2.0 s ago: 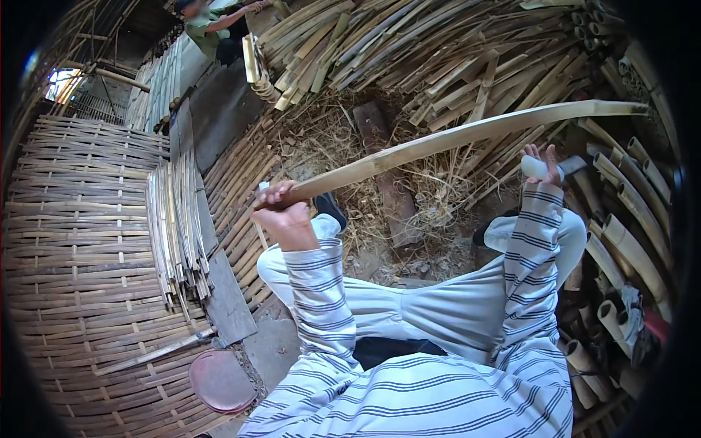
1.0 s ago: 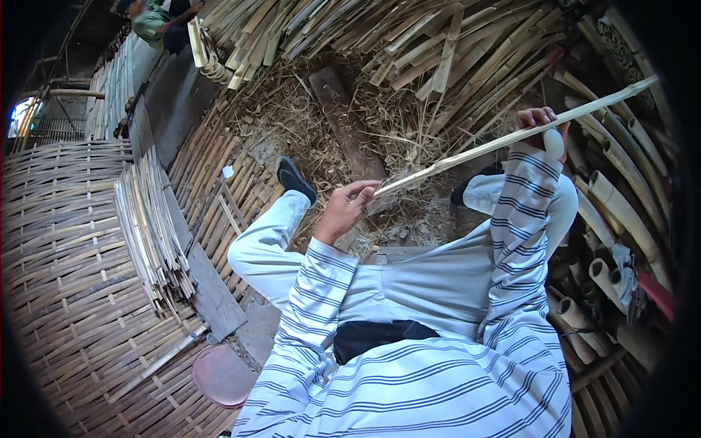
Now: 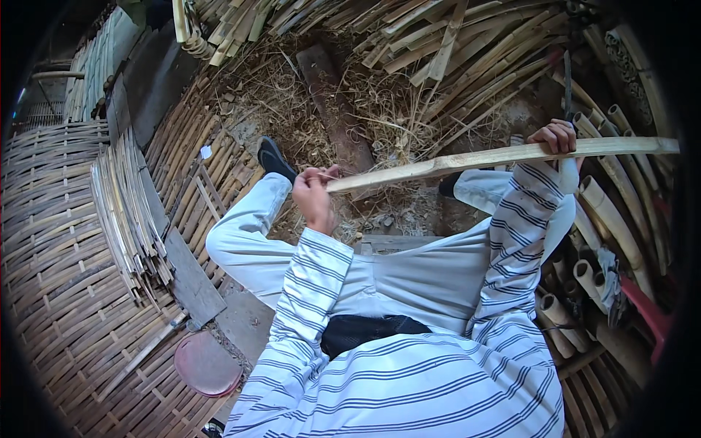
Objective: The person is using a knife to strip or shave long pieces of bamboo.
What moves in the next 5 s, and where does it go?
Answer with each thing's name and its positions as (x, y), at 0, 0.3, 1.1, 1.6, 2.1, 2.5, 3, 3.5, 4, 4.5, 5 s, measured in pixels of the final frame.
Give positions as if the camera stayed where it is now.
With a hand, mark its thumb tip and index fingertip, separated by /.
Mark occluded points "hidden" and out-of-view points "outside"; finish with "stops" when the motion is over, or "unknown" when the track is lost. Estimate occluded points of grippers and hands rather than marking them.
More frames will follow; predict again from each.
pale flat bamboo strip: (504, 155) (512, 153) (514, 149) (514, 142) (517, 143) (512, 150) (509, 149) (496, 137) (493, 139) (506, 134) (509, 136)
knife with pale blue handle: (568, 131) (574, 128) (567, 133) (560, 141) (552, 141) (557, 150) (546, 145) (549, 150) (553, 151) (563, 149) (562, 161)
left hand: (315, 169)/(320, 171) (299, 166)/(288, 163) (350, 183)/(349, 177) (345, 183)/(348, 179) (348, 182)/(351, 178) (351, 181)/(356, 180) (364, 178)/(371, 180) (356, 153)/(357, 154) (378, 126)/(375, 129) (319, 59)/(319, 44) (389, 164)/(387, 156)
right hand: (585, 145)/(573, 136) (591, 152)/(580, 146) (587, 143)/(574, 143) (580, 137)/(561, 130) (570, 139)/(554, 129) (567, 150)/(557, 138) (559, 143)/(552, 136) (548, 124)/(535, 122) (538, 121)/(534, 121) (547, 119)/(540, 121) (556, 130)/(548, 131)

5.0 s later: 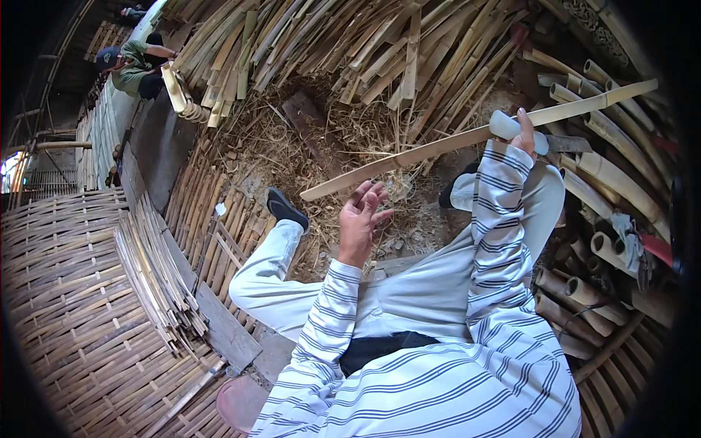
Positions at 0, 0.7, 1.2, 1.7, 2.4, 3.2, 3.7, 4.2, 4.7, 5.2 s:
pale flat bamboo strip: (480, 135) (481, 139) (476, 137) (445, 139) (169, 281) (221, 288) (249, 247) (272, 249) (278, 246) (278, 245)
knife with pale blue handle: (539, 141) (541, 143) (547, 146) (523, 120) (493, 123) (490, 116) (488, 118) (495, 135) (500, 105) (493, 87)
left hand: (370, 193)/(373, 185) (357, 206)/(358, 208) (325, 198)/(279, 199) (353, 179)/(348, 158) (208, 329)/(197, 330) (288, 356)/(281, 361) (317, 321)/(314, 323) (344, 299)/(342, 303) (342, 292)/(337, 297) (326, 298)/(318, 299)
right hand: (523, 112)/(518, 116) (529, 112)/(521, 116) (538, 112)/(530, 115) (515, 112)/(523, 104) (482, 102)/(484, 91) (477, 98)/(476, 89) (482, 108)/(480, 99) (489, 130)/(485, 121) (493, 120)/(488, 113) (497, 99)/(491, 95)

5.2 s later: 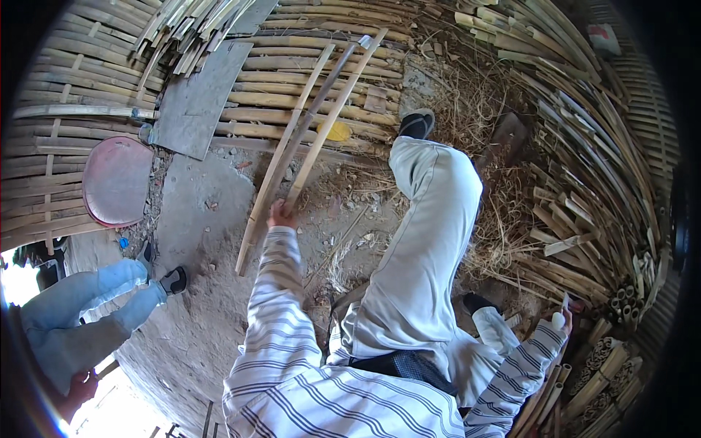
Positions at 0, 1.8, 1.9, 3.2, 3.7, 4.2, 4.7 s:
knife with pale blue handle: (562, 314) (599, 336) (599, 336) (583, 339) (586, 335) (587, 330) (580, 337)
rough brown bamboo strip: hidden hidden hidden hidden hidden (591, 229) (587, 246)
left hand: (292, 208)/(285, 199) (572, 62)/(561, 58) (595, 75)/(587, 76) (544, 160)/(549, 143) (543, 161)/(550, 151) (561, 227)/(559, 223) (546, 247)/(552, 232)
right hand: (555, 318)/(556, 313) (602, 325)/(597, 327) (602, 323)/(598, 325) (587, 328)/(582, 328) (590, 323)/(585, 324) (592, 321)/(587, 320) (589, 326)/(583, 326)

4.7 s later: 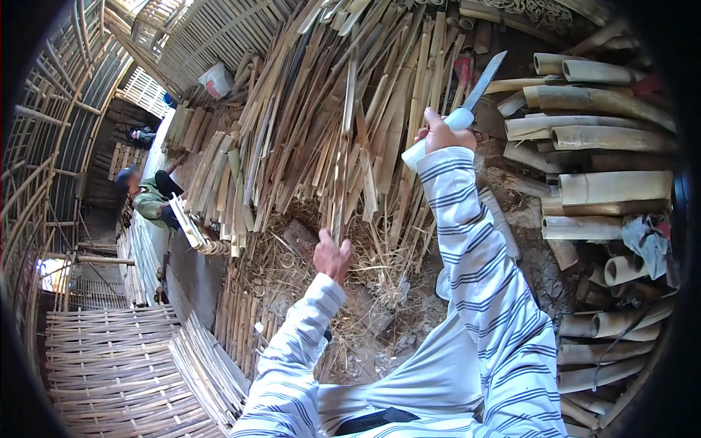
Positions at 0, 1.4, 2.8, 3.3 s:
knife with pale blue handle: (461, 115) (446, 132) (429, 147) (427, 145)
rough brown bamboo strip: (345, 148) (226, 363) (191, 341) (187, 334)
left hand: (344, 242)/(330, 235) outside/(129, 432) (75, 365)/(70, 339) (52, 337)/(59, 340)
right hand: (431, 110)/(438, 120) (417, 120)/(416, 130) (397, 134)/(397, 148) (395, 135)/(395, 146)

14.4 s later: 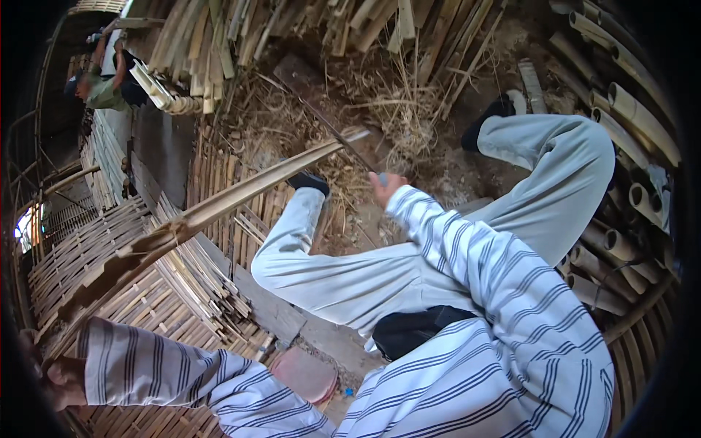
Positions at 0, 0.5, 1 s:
knife with pale blue handle: (353, 151) (261, 214) (336, 149)
right hand: (359, 185)/(370, 188) (302, 239)/(311, 221) (351, 185)/(365, 180)

